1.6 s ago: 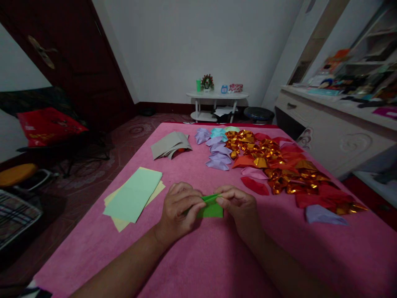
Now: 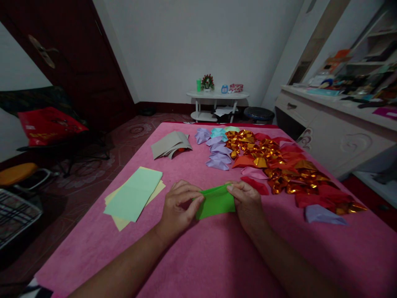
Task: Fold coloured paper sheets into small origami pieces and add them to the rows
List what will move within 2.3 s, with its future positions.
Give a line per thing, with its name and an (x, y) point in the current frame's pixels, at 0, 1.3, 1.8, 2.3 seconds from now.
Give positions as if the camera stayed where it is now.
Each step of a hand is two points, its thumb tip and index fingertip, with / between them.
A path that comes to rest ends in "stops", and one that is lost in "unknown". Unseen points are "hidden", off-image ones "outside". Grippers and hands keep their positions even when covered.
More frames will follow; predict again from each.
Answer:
bright green paper sheet: (215, 202) (210, 199) (209, 205) (205, 213)
left hand: (202, 197)/(206, 200) (196, 187)/(193, 183) (200, 193)/(202, 195) (198, 200)/(198, 202)
right hand: (228, 187)/(231, 189) (225, 186)/(230, 188) (223, 196)/(220, 189) (215, 206)/(210, 206)

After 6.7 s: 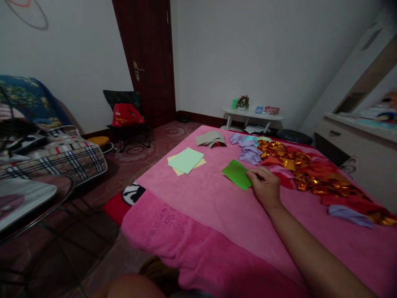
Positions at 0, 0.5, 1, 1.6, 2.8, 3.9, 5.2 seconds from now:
bright green paper sheet: (238, 174) (239, 174) (234, 169) (243, 181) (242, 178) (240, 176) (235, 179)
right hand: (250, 172)/(247, 175) (249, 172)/(248, 174) (251, 172)/(247, 174) (247, 173)/(244, 175) (258, 169)/(256, 176) (253, 171)/(252, 172) (246, 175)/(244, 179)

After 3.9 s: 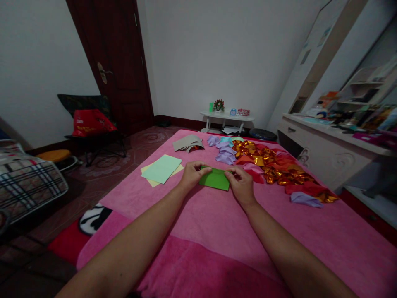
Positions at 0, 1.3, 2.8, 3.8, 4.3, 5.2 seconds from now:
bright green paper sheet: (215, 179) (211, 182) (219, 165) (215, 164) (215, 170) (219, 171)
left hand: (212, 169)/(210, 169) (208, 166)/(200, 173) (216, 186)/(218, 179) (214, 173)/(211, 176) (208, 172)/(207, 178) (208, 162)/(208, 163)
right hand: (227, 173)/(226, 174) (221, 177)/(219, 181) (225, 171)/(227, 170) (223, 174)/(223, 165) (224, 176)/(224, 163) (227, 171)/(225, 171)

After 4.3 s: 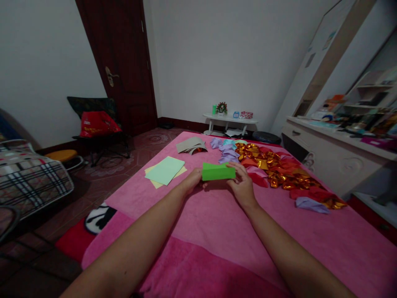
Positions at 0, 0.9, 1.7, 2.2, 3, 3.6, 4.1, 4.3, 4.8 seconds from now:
bright green paper sheet: (218, 172) (222, 174) (222, 164) (225, 164) (225, 181) (222, 185) (228, 186) (228, 186) (226, 182)
left hand: (211, 175)/(210, 181) (211, 165)/(211, 165) (225, 176)/(224, 175) (220, 173)/(221, 176) (221, 174)/(218, 178) (214, 177)/(209, 173) (210, 189)/(223, 184) (210, 195)/(224, 184) (218, 189)/(221, 189)
right hand: (227, 179)/(227, 165) (230, 174)/(228, 174) (224, 181)/(220, 178) (219, 182)/(218, 175) (237, 170)/(241, 163) (234, 179)/(238, 180) (238, 180)/(237, 181) (239, 181)/(237, 182) (234, 190)/(232, 182)

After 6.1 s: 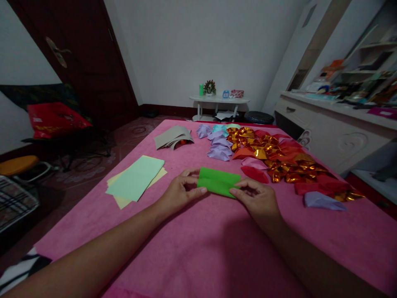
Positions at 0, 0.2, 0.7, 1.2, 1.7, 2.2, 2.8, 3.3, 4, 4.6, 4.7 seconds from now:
bright green paper sheet: (218, 182) (216, 182) (216, 182) (212, 177) (214, 177) (214, 178) (215, 172) (268, 177) (263, 178) (220, 192) (221, 186)
left hand: (208, 190)/(211, 185) (210, 188)/(213, 186) (217, 189)/(215, 185) (204, 178)/(207, 182) (206, 180)/(205, 188) (209, 182)/(203, 195) (207, 182)/(209, 183) (218, 210)/(223, 179) (221, 206)/(230, 187) (225, 210)/(225, 185) (224, 210)/(224, 189)
right hand: (230, 190)/(234, 191) (230, 189)/(232, 192) (218, 184)/(217, 179) (229, 179)/(223, 179) (226, 183)/(225, 179) (236, 176)/(224, 174) (230, 183)/(228, 171) (250, 179)/(252, 187) (248, 179)/(245, 183) (236, 179)/(235, 175) (235, 179)/(238, 173)

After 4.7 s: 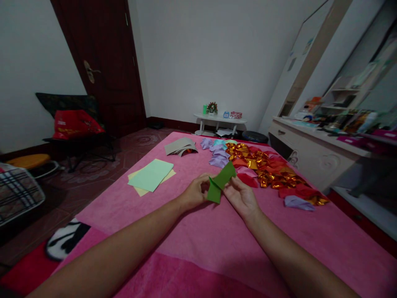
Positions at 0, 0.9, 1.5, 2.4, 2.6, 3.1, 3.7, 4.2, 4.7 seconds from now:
bright green paper sheet: (220, 182) (218, 167) (217, 168) (208, 179) (208, 180) (221, 174) (216, 174) (214, 176) (215, 179)
left hand: (222, 198)/(222, 185) (204, 171)/(210, 178) (203, 170)/(208, 176) (208, 179)/(208, 175) (210, 184)/(209, 176) (208, 176)/(202, 163) (213, 185)/(213, 176) (209, 177)/(208, 190) (213, 184)/(211, 188)
right hand: (231, 178)/(233, 174) (229, 180)/(233, 175) (226, 181)/(229, 177) (220, 186)/(219, 177) (218, 184)/(217, 183) (231, 177)/(229, 178) (227, 179)/(226, 181) (230, 178)/(226, 179) (228, 178)/(226, 183)

